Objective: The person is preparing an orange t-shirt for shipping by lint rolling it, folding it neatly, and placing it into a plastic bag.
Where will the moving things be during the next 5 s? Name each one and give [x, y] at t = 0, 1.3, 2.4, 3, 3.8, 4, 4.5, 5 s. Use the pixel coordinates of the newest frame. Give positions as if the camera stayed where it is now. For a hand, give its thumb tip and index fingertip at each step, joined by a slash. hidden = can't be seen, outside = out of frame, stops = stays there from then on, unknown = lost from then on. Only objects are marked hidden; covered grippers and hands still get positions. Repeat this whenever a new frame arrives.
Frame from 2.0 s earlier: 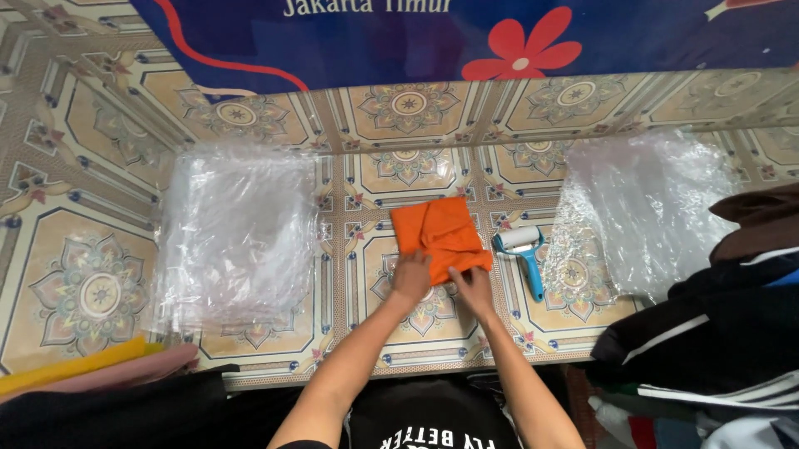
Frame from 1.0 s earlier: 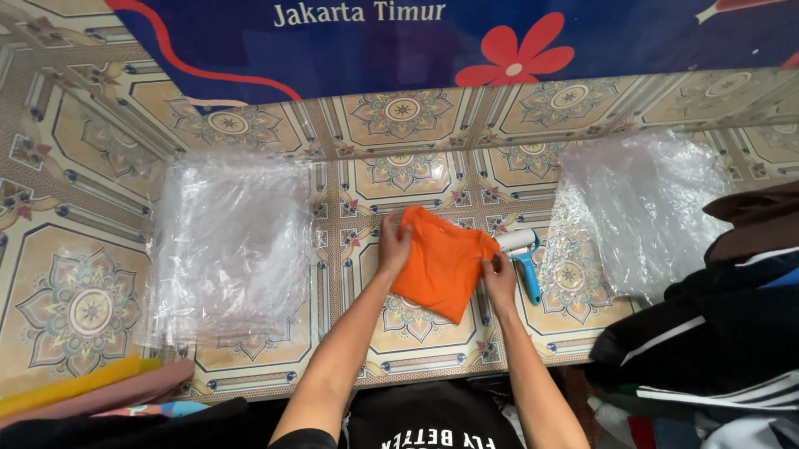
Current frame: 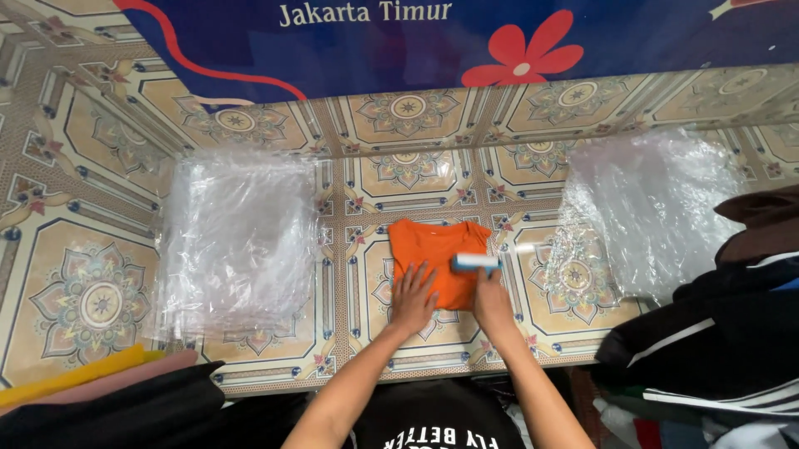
blue and white lint roller: [477, 269] [469, 266] [399, 256] [416, 247] [455, 257] [462, 236] [494, 242] [504, 246]
left hand: [437, 293]/[439, 269] [407, 280]/[416, 274] [362, 274]/[371, 268] [400, 291]/[403, 278] [425, 304]/[421, 273] [425, 302]/[419, 273] [437, 307]/[430, 274] [434, 299]/[425, 269]
right hand: [482, 292]/[478, 270] [488, 283]/[468, 263] [399, 279]/[408, 252] [425, 273]/[420, 248] [457, 271]/[461, 256] [461, 258]/[467, 239] [483, 269]/[483, 245] [474, 277]/[479, 257]

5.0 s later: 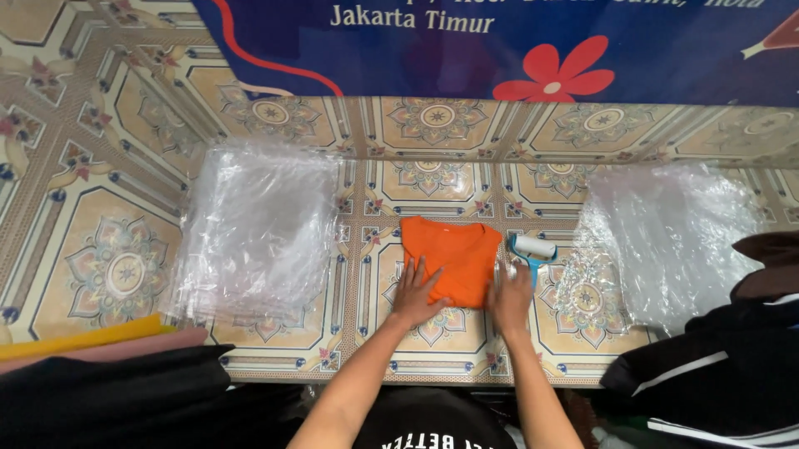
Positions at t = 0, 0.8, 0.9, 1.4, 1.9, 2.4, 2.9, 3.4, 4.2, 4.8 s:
clear plastic bag: hidden hidden hidden [221, 227] [224, 229] [298, 254] [372, 243] [411, 235] [424, 249] [435, 249]
left hand: [449, 300]/[443, 270] [302, 290]/[306, 280] [286, 291]/[291, 282] [272, 295]/[261, 279] [259, 285]/[261, 286] [348, 293]/[349, 293] [357, 288]/[352, 274] [358, 302]/[354, 275] [325, 290]/[321, 287] [286, 248]/[281, 256]
right hand: [490, 283]/[497, 263] [352, 285]/[343, 271] [332, 283]/[322, 271] [267, 290]/[248, 281] [268, 283]/[258, 264] [363, 241]/[362, 240] [404, 260]/[406, 258] [442, 264]/[448, 259] [451, 273]/[483, 258] [430, 284]/[431, 264]

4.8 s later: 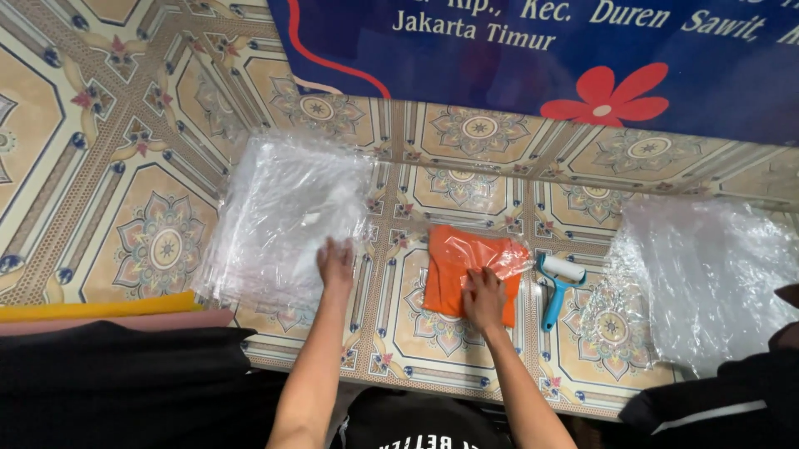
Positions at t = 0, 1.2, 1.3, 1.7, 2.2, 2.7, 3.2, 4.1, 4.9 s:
orange t-shirt: [474, 273] [474, 273] [474, 273] [474, 273] [474, 273] [474, 273] [474, 273] [488, 268] [443, 309]
clear plastic bag: [474, 256] [467, 263] [469, 265] [475, 260] [479, 251] [453, 257] [423, 260] [433, 266] [484, 266]
left hand: [327, 237]/[319, 245] [456, 301]/[448, 277] [460, 297]/[448, 281] [482, 283]/[477, 274] [478, 268]/[477, 258] [456, 255]/[442, 234] [403, 251]/[405, 251] [401, 252]/[401, 251] [471, 236]/[471, 231]
right hand: [464, 291]/[467, 271] [484, 284]/[505, 271] [487, 283]/[502, 275] [481, 279]/[481, 274] [500, 261]/[524, 251] [480, 263]/[467, 252] [482, 284]/[509, 272] [458, 284]/[493, 248] [447, 332]/[453, 294]

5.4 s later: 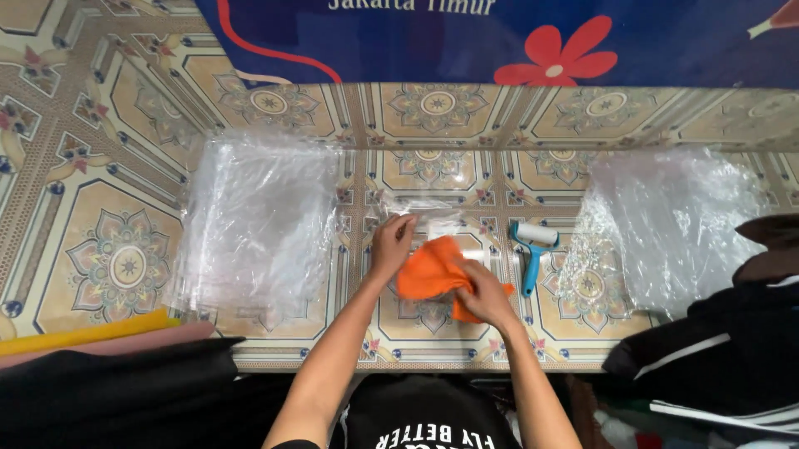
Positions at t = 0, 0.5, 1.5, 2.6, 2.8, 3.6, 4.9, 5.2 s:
orange t-shirt: [443, 276] [454, 266] [450, 253] [454, 228] [436, 230] [443, 230] [440, 234] [442, 225]
clear plastic bag: [434, 239] [433, 236] [435, 242] [453, 242] [439, 245] stops
left hand: [414, 222]/[418, 221] [417, 244]/[426, 237] [441, 252]/[447, 243] [450, 273]/[433, 246] [431, 279]/[407, 251] [450, 293]/[453, 275] [426, 300]/[429, 296] [422, 299]/[425, 294]
right hand: [454, 291]/[451, 270] [450, 270]/[467, 252] [445, 260]/[462, 240] [460, 233]/[476, 219] [448, 259]/[454, 235] [457, 250]/[452, 242] [440, 281]/[426, 264] [439, 261]/[433, 244]

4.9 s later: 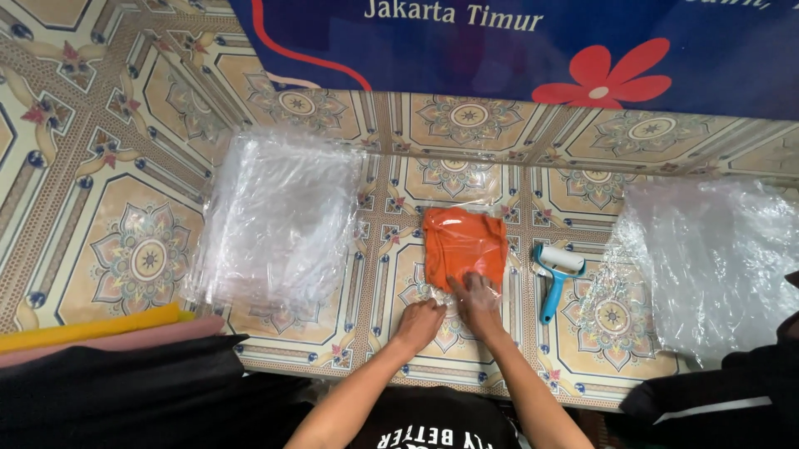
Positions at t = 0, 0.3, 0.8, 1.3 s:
orange t-shirt: [463, 247] [466, 238] [445, 242] [455, 257]
clear plastic bag: [462, 256] [465, 254] [446, 256] [454, 273]
left hand: [443, 313]/[446, 310] [440, 313]/[443, 307] [444, 309]/[442, 284] [460, 307]/[468, 307]
right hand: [459, 295]/[446, 277] [460, 275]/[455, 257] [440, 285]/[435, 258] [424, 257]/[423, 234]

